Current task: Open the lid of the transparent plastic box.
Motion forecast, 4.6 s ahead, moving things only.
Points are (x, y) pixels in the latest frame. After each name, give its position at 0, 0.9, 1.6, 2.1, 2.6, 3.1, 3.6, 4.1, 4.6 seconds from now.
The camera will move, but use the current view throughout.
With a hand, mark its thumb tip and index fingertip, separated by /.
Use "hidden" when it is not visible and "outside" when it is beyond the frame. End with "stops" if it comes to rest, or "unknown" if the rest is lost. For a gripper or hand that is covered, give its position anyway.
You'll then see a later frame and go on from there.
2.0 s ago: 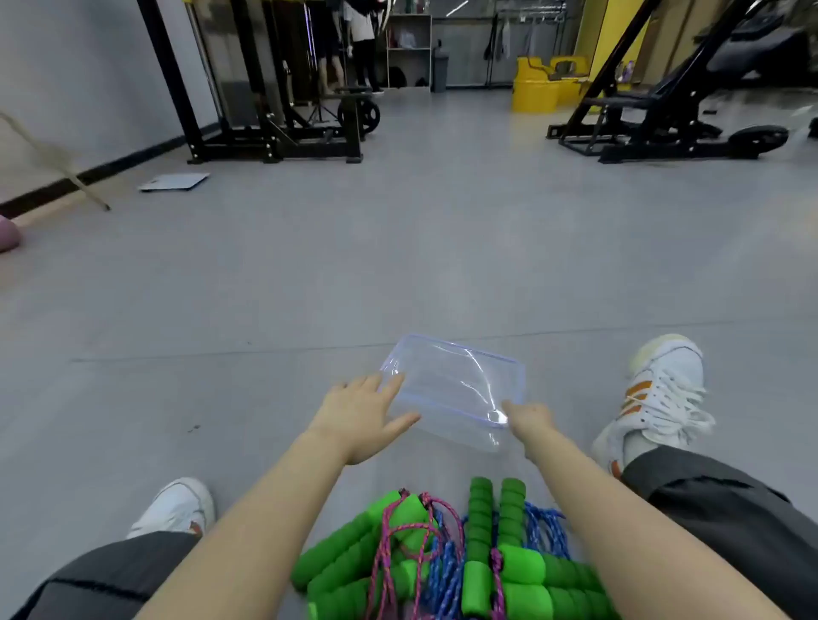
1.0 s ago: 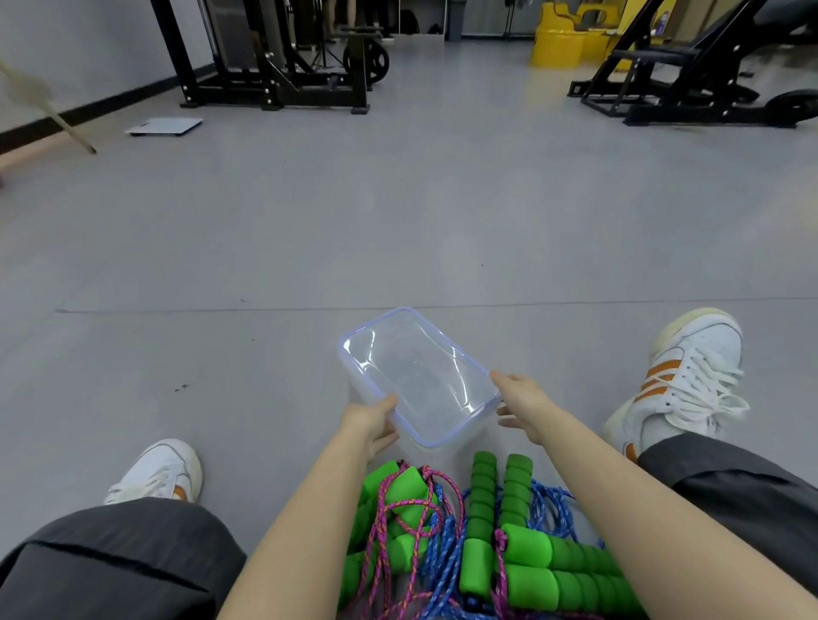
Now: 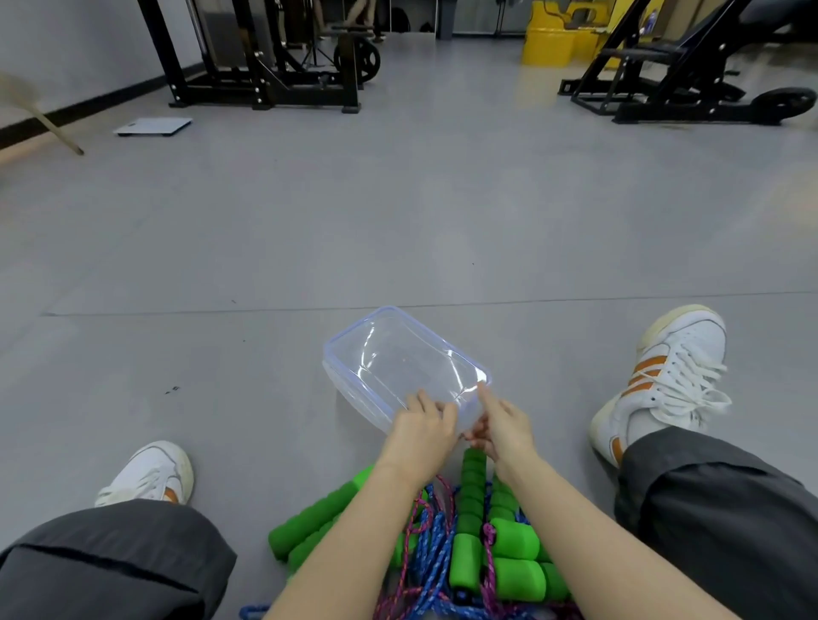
clear box lid with blue seal: (405, 364) (389, 374) (380, 378) (378, 390) (358, 287) (300, 379) (357, 414) (355, 373) (350, 357)
transparent plastic box: (401, 378) (398, 386) (388, 397) (388, 405) (397, 405) (423, 332) (380, 386) (375, 357) (380, 332)
left hand: (432, 485)/(419, 446) (408, 459)/(375, 388) (340, 419)/(372, 377) (347, 457)/(353, 419) (320, 322)/(323, 316) (257, 360)/(259, 362) (331, 372)/(347, 374) (317, 367)/(329, 370) (357, 380)/(343, 368)
right hand: (478, 389)/(481, 417) (422, 399)/(428, 405) (498, 366)/(489, 396) (482, 371)/(481, 382) (493, 404)/(485, 410) (523, 337)/(517, 336) (477, 325)/(487, 339) (449, 346)/(439, 375) (418, 324)/(443, 364)

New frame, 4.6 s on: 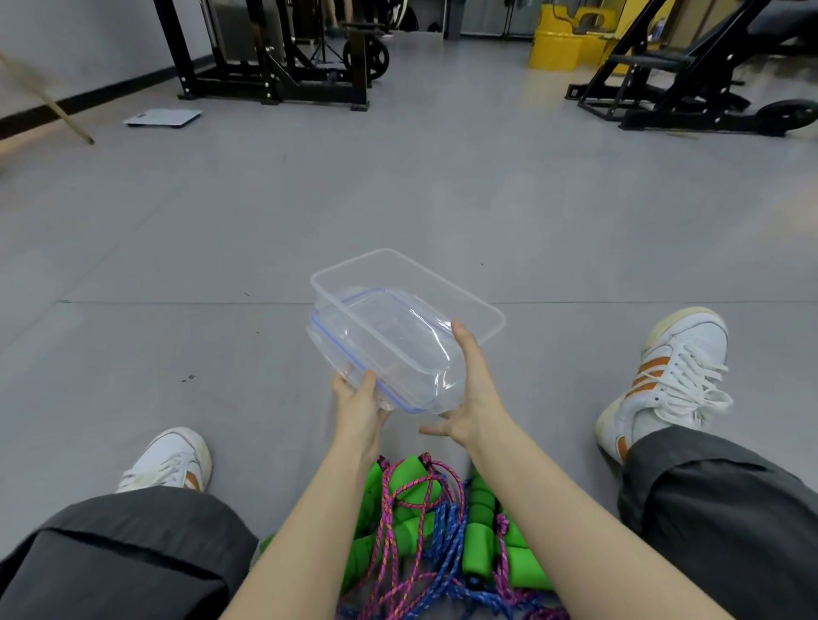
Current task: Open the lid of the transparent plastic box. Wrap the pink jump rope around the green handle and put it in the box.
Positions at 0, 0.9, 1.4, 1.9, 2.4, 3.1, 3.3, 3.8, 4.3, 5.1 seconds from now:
clear box lid with blue seal: (383, 348) (396, 392) (405, 398) (403, 428) stops
transparent plastic box: (404, 326) (395, 379) (404, 384) (416, 395) (398, 440) stops
pink jump rope with green handles: (529, 562) (529, 562) (529, 562) (579, 577) (504, 419) (439, 334) (403, 293) (365, 154) (178, 136) (265, 220)
left hand: (374, 373)/(360, 361) (338, 350)/(321, 384) (341, 390)/(331, 396) (376, 346)/(334, 343) (477, 315)/(465, 352) (433, 270)/(467, 323) (425, 280)/(453, 307) (437, 205)/(444, 207) (277, 129)/(264, 147) (354, 244)/(375, 249)
right hand: (440, 319)/(457, 360) (460, 399)/(457, 389) (475, 352)/(485, 365) (502, 566)/(513, 516) (493, 426)/(447, 330) (435, 329)/(370, 310) (424, 318)/(419, 258) (358, 285)/(353, 252) (374, 287)/(365, 311) (335, 274)/(335, 236)

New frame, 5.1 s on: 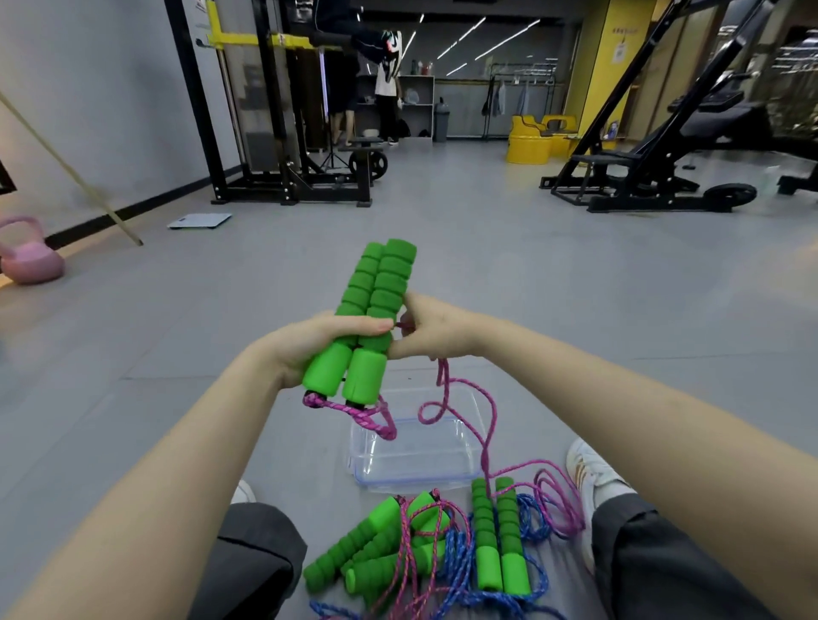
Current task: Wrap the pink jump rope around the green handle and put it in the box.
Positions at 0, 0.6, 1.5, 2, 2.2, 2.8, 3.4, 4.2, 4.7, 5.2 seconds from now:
pink jump rope with green handles: (363, 325) (290, 297) (398, 319) (409, 369) (402, 373) (395, 360) (391, 351) (431, 400) (419, 335) (377, 372)
left hand: (392, 330)/(400, 331) (318, 289)/(318, 286) (410, 282)/(358, 286) (385, 392)/(407, 340) (395, 387)/(400, 345) (370, 365)/(364, 349) (364, 364)/(362, 343) (397, 377)/(409, 360) (398, 351)/(402, 320) (340, 371)/(361, 347)
right hand: (376, 346)/(375, 324) (488, 442)/(475, 402) (418, 371)/(430, 335) (441, 398)/(419, 354) (441, 394)/(413, 350) (444, 387)/(440, 329) (422, 409)/(420, 407) (432, 352)/(431, 366) (412, 394)/(427, 401) (438, 365)/(431, 376)

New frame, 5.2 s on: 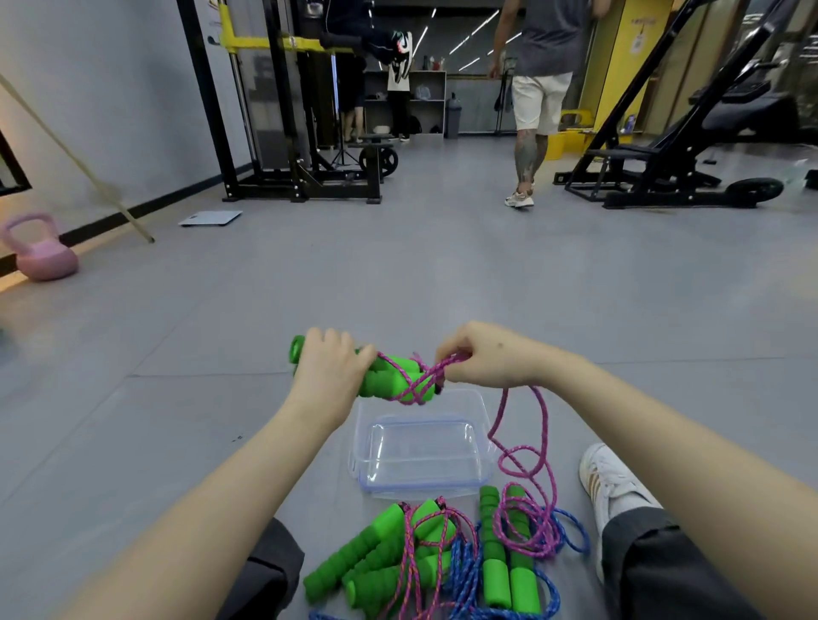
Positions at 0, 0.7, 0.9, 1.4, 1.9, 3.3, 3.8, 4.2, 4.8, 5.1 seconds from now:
pink jump rope with green handles: (381, 375) (445, 371) (419, 346) (383, 374) (430, 398) (423, 399) (466, 400) (405, 365) (432, 450) (460, 399)
left hand: (342, 374)/(364, 349) (413, 369)/(427, 341) (372, 385)/(380, 358) (347, 372)/(355, 355) (399, 394)/(402, 376) (375, 387)/(387, 369) (433, 390)/(444, 367) (363, 378)/(362, 360) (388, 408)/(406, 405) (422, 376)/(436, 354)
right hand: (444, 369)/(436, 381) (435, 393)/(437, 371) (425, 405)/(426, 412) (444, 376)/(434, 395) (454, 350)/(431, 358) (446, 370)/(431, 378) (499, 373)/(492, 397) (437, 428)/(443, 431) (458, 368)/(464, 380) (493, 383)/(490, 367)

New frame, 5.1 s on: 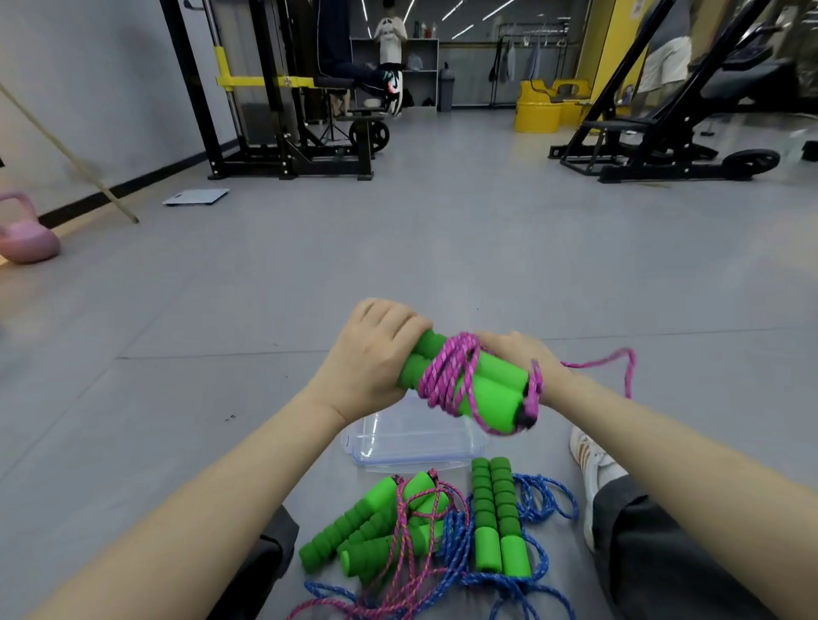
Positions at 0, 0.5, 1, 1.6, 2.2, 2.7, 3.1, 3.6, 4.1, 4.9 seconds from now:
pink jump rope with green handles: (450, 372) (388, 350) (422, 416) (449, 372) (397, 312) (390, 309) (404, 307) (424, 308) (424, 298) (422, 314)
left hand: (411, 349)/(425, 327) (340, 362)/(347, 343) (364, 385)/(399, 373) (442, 377)/(432, 354) (423, 317)/(409, 311) (412, 305)/(394, 300) (423, 302)/(420, 305) (455, 311)/(416, 305) (440, 305)/(421, 257) (406, 304)/(408, 297)
right hand: (483, 356)/(481, 340) (418, 390)/(424, 400) (422, 368)/(408, 367) (470, 350)/(451, 344) (453, 324)/(429, 323) (431, 292)/(430, 286) (449, 259)/(430, 259) (445, 262)/(426, 236) (438, 270)/(436, 265) (426, 289)/(431, 300)

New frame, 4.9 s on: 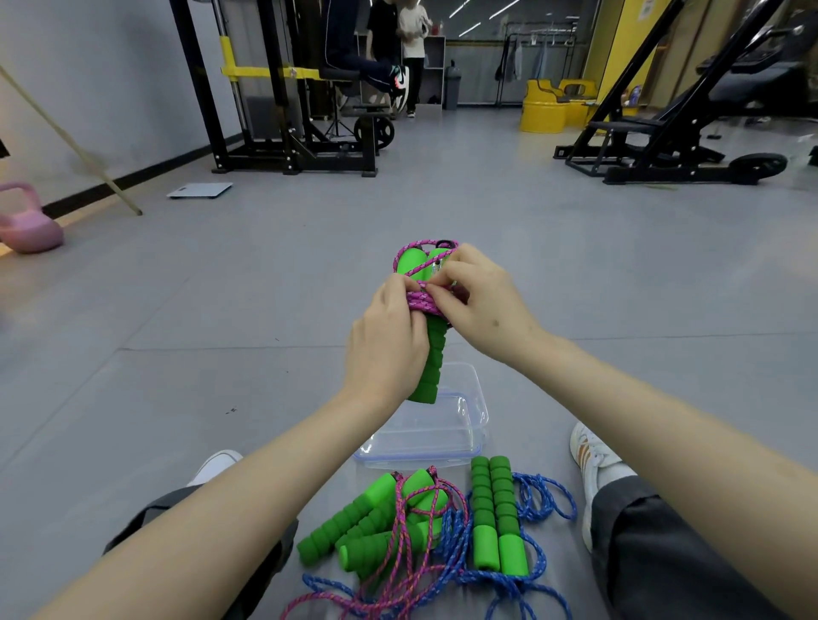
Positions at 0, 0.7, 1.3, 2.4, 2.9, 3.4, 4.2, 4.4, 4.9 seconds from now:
pink jump rope with green handles: (426, 311) (427, 325) (437, 324) (426, 281) (455, 279) (447, 310) (456, 325) stops
left hand: (410, 300)/(412, 293) (418, 310)/(412, 294) (436, 318)/(436, 314) (432, 287)/(425, 289) (448, 285)/(452, 286) (447, 306)/(446, 311) (453, 320)/(448, 331) (458, 324)/(453, 332) (470, 342)/(483, 358)
right hand: (430, 286)/(435, 297) (435, 307)/(433, 323) (450, 308)/(453, 335) (433, 275)/(432, 272) (461, 270)/(463, 268) (452, 298)/(455, 296) (461, 274)/(439, 294) (461, 270)/(443, 287) (464, 270)/(446, 290)

